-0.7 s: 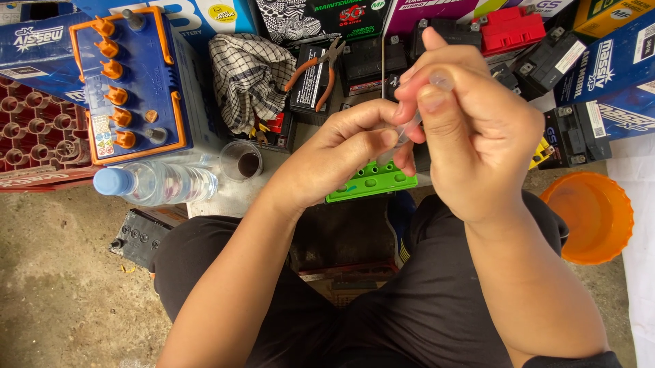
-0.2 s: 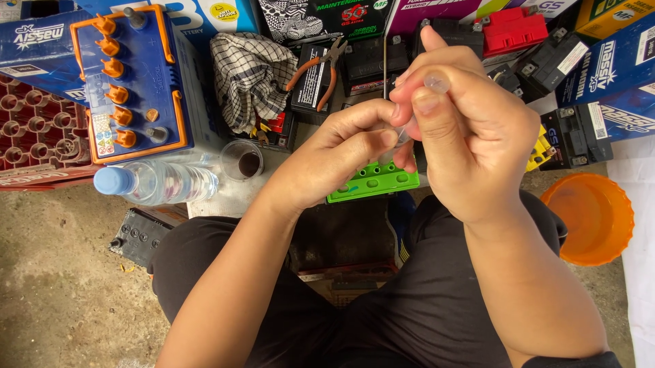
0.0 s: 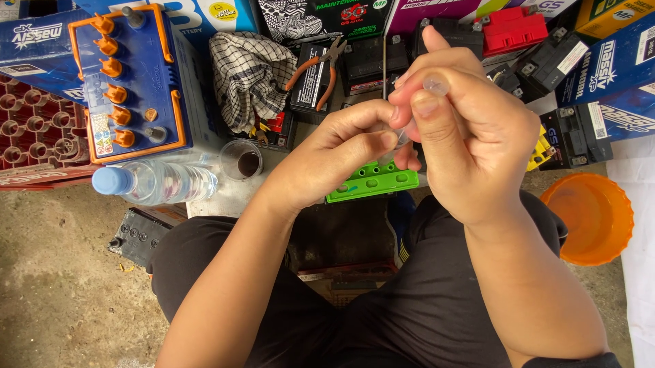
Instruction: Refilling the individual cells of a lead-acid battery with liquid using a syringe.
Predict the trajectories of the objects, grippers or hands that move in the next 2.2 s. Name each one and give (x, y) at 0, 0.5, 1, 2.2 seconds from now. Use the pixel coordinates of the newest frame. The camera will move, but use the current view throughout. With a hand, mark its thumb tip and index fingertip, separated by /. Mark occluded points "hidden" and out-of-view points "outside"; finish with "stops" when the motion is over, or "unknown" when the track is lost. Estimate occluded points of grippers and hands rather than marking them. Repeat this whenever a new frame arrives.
right hand: (412, 94)/(400, 102) (413, 95)/(398, 116) (413, 97)/(399, 108) (411, 96)/(393, 108)

